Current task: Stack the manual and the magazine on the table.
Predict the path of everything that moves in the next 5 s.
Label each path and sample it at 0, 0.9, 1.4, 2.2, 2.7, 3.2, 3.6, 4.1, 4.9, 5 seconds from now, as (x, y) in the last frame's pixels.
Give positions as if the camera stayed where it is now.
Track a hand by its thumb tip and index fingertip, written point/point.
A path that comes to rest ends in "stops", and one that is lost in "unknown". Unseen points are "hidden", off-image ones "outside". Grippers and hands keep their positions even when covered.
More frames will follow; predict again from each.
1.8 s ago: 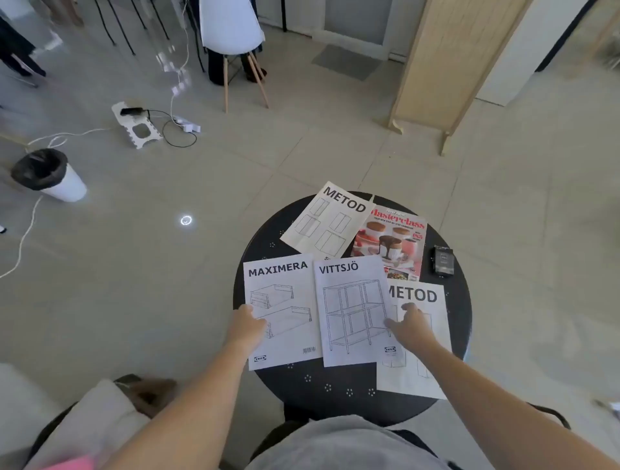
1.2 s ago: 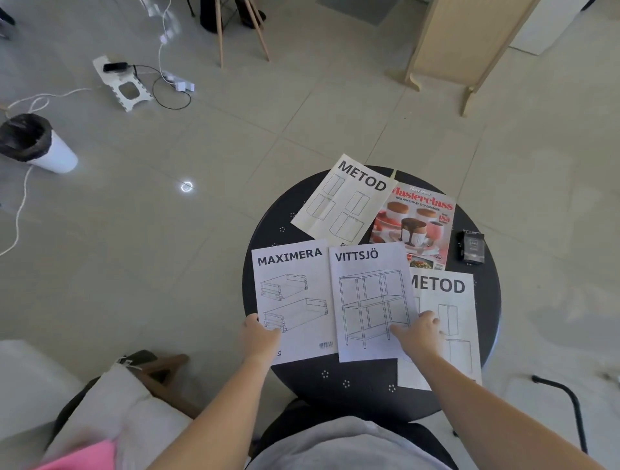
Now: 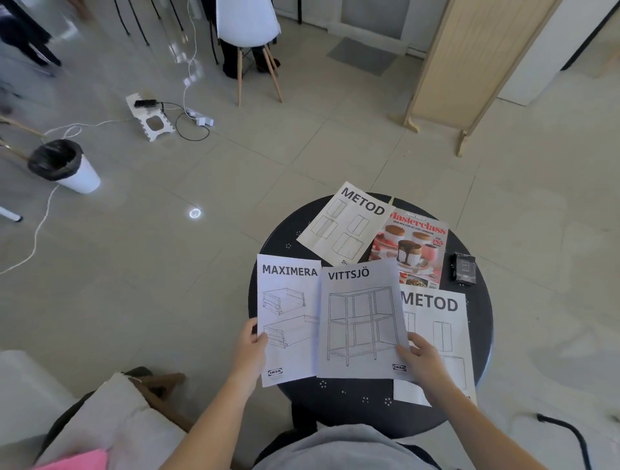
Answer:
MAXIMERA manual: (289, 318) (312, 302) (313, 310) hidden hidden hidden hidden hidden hidden hidden
VITTSJÖ manual: (362, 320) (360, 328) (368, 339) (348, 322) (347, 317) (354, 318) (356, 322) (355, 327) (344, 328) (336, 328)
METOD manual: (435, 342) (435, 342) (435, 342) (435, 342) (435, 342) (432, 347) (433, 347) (439, 347) (415, 326) (403, 324)
left hand: (262, 337)/(268, 323) (313, 343)/(317, 332) (318, 318)/(331, 325) (312, 329)/(322, 312) (317, 324)/(327, 309) (324, 322)/(334, 308) (326, 325)/(331, 312) (324, 330)/(332, 317) (314, 334)/(322, 318) (316, 334)/(326, 317)
right hand: (399, 347)/(393, 337) (406, 331)/(395, 323) (399, 335)/(398, 318) (407, 335)/(400, 331) (447, 360)/(463, 353) (451, 372)/(481, 364) (455, 379)/(488, 386) (475, 388)/(465, 374) (451, 369)/(445, 350) (440, 367)/(433, 347)

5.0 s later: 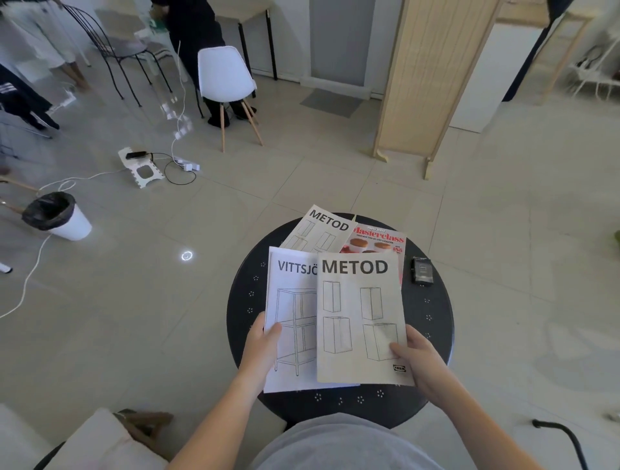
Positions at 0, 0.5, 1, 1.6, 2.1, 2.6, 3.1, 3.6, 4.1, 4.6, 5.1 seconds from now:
METOD manual: (361, 318) (344, 329) (355, 336) (378, 337) (376, 313) (357, 292) (357, 289) (352, 285) (361, 287) (400, 288) hidden
METOD manual: (319, 235) (319, 235) (319, 235) (319, 235) (319, 235) (312, 235) (312, 235) (310, 232) (316, 252) (346, 294) (363, 304)
left hand: (278, 327)/(286, 311) (301, 323)/(301, 311) (320, 330)/(320, 314) (314, 322)/(317, 324) (285, 295)/(283, 294) (289, 264)/(279, 255) (294, 257)/(280, 246) (283, 250)/(292, 244) (283, 278)/(290, 269) (322, 301)/(316, 295) (332, 293)/(332, 284)
right hand: (393, 349)/(386, 333) (370, 321)/(368, 315) (385, 324)/(380, 314) (402, 337)/(397, 327) (403, 326)/(403, 317) (386, 312)/(385, 304) (383, 311)/(385, 305) (381, 307)/(383, 296) (386, 302)/(386, 290) (399, 303)/(394, 288) (410, 293)/(391, 294)

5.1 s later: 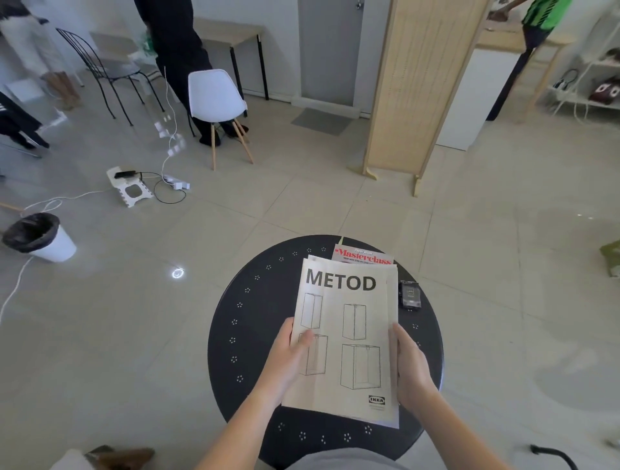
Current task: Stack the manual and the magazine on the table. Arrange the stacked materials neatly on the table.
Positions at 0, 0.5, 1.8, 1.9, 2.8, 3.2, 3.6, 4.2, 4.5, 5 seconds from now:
METOD manual: (344, 339) (325, 331) (270, 304) (271, 302) (268, 300) (264, 309) (265, 314) (271, 313) hidden hidden
Masterclass cooking magazine: (364, 256) (364, 256) (355, 278) (355, 278) (350, 273) (347, 280) (327, 305) (325, 329) (319, 331) (314, 339)
left hand: (311, 328)/(312, 318) (303, 336)/(303, 325) (253, 309)/(253, 303) (254, 308)/(254, 302) (251, 304)/(251, 300) (245, 314)/(247, 307) (261, 317)/(262, 308) (282, 313)/(299, 323) (302, 335)/(300, 326) (288, 346)/(291, 330)
right hand: (392, 326)/(373, 327) (358, 328)/(353, 316) (362, 307)/(392, 317) (364, 310)/(394, 318) (373, 303)/(371, 298) (376, 309)/(372, 303) (367, 335)/(361, 327) (349, 330)/(350, 320) (343, 329)/(344, 312) (333, 339)/(327, 326)

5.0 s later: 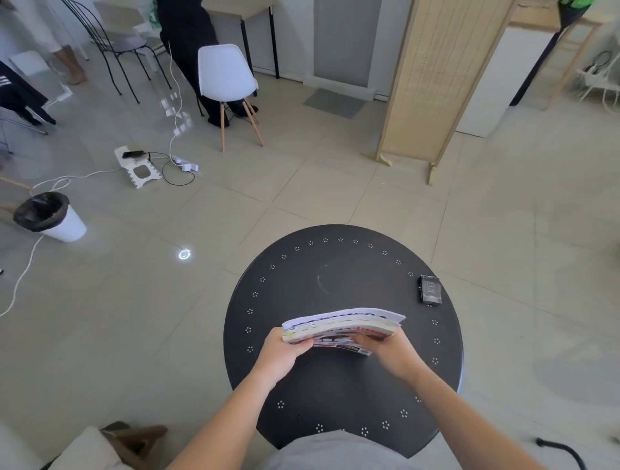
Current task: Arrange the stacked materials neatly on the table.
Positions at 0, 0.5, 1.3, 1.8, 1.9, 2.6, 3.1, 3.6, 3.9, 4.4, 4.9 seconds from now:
Masterclass cooking magazine: (339, 337) (337, 330) (337, 334) (338, 329) (338, 328) (325, 329) (305, 331) (301, 323) stops
left hand: (311, 343)/(315, 327) (317, 334)/(311, 305) (302, 337)/(308, 318) (302, 332)/(302, 318) (301, 332)/(302, 318) (299, 343)/(294, 335) (277, 344)/(272, 341) (273, 328)/(268, 330) (269, 327)/(264, 328) (269, 334)/(268, 334) (311, 340)/(300, 305)
right hand: (357, 337)/(351, 324) (369, 336)/(354, 313) (353, 340)/(352, 326) (350, 337)/(352, 328) (349, 338)/(352, 328) (349, 360)/(349, 359) (326, 352)/(327, 351) (321, 339)/(323, 340) (330, 344)/(334, 345) (333, 348)/(337, 348) (382, 322)/(385, 318)

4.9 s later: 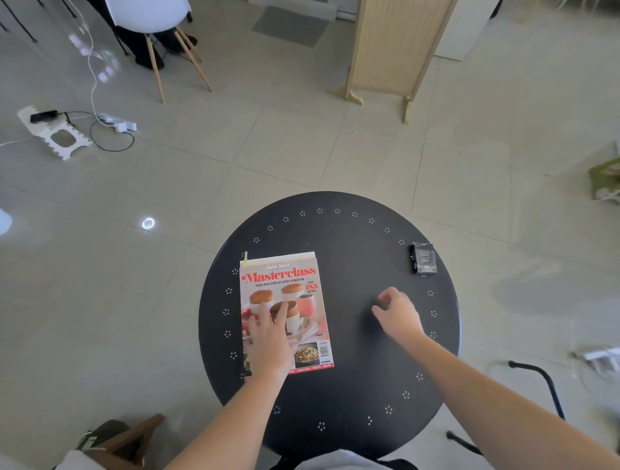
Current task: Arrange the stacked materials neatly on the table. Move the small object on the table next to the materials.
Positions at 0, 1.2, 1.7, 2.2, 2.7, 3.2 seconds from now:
small black box: (423, 259) (422, 255) (421, 257) (378, 278) (349, 296) (349, 298)
right hand: (378, 308)/(381, 302) (419, 266)/(422, 244) (417, 269)/(420, 249) (376, 289)/(383, 265) (344, 308)/(352, 279) (341, 311)/(353, 283)

